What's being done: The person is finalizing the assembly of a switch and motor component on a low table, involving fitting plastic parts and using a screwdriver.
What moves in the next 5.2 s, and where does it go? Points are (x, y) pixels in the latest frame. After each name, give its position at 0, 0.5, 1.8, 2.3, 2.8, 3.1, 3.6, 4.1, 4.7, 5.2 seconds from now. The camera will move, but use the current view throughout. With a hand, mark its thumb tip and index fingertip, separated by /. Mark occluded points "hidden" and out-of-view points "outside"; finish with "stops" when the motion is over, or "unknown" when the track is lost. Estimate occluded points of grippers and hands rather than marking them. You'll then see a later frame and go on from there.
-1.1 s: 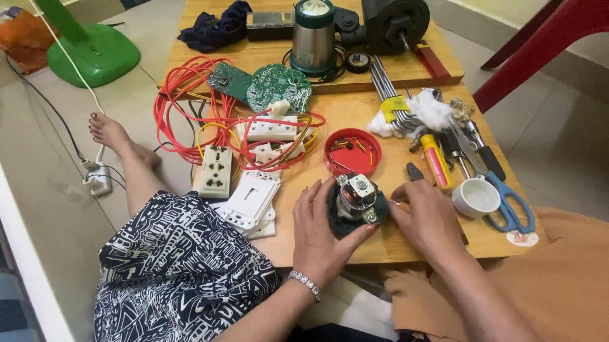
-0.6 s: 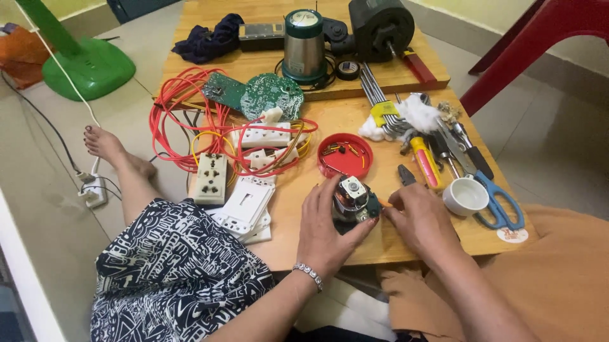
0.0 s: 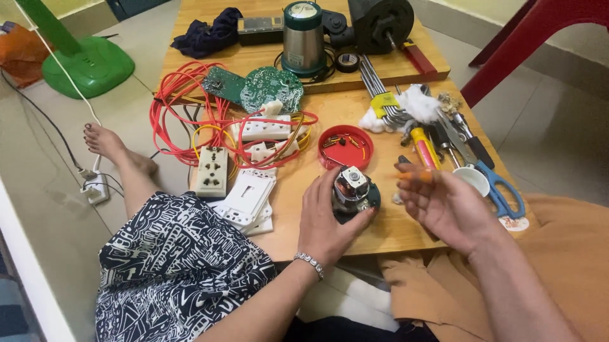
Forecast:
orange-handled screwdriver: (413, 177) (407, 158) (379, 166) (375, 173) (380, 170) (386, 173) (377, 172) (375, 177) (376, 170) (370, 170)
left hand: (374, 212)/(339, 166) (374, 212)/(339, 166) (377, 214)/(340, 168) (376, 213)/(339, 167) (374, 212)/(339, 167) (374, 213)/(338, 168) (365, 213)/(341, 204) (371, 200)/(360, 203) (370, 202)/(364, 200) (372, 203)/(367, 200)
right hand: (425, 172)/(403, 171) (405, 161)/(402, 158) (367, 185)/(376, 180) (376, 194)/(369, 187) (369, 191)/(371, 184) (368, 195)/(374, 193) (361, 194)/(372, 193) (360, 195)/(371, 197) (369, 184)/(360, 151) (366, 182)/(362, 165)

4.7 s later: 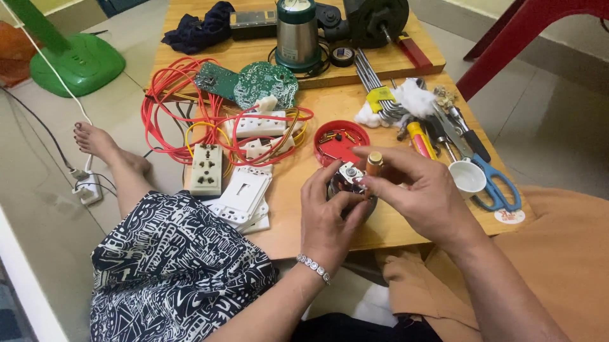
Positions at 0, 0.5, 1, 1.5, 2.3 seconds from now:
right hand: (366, 183)/(357, 150) (363, 181)/(359, 164) (365, 184)/(372, 164) (368, 194)/(369, 190) (369, 196)/(360, 181)

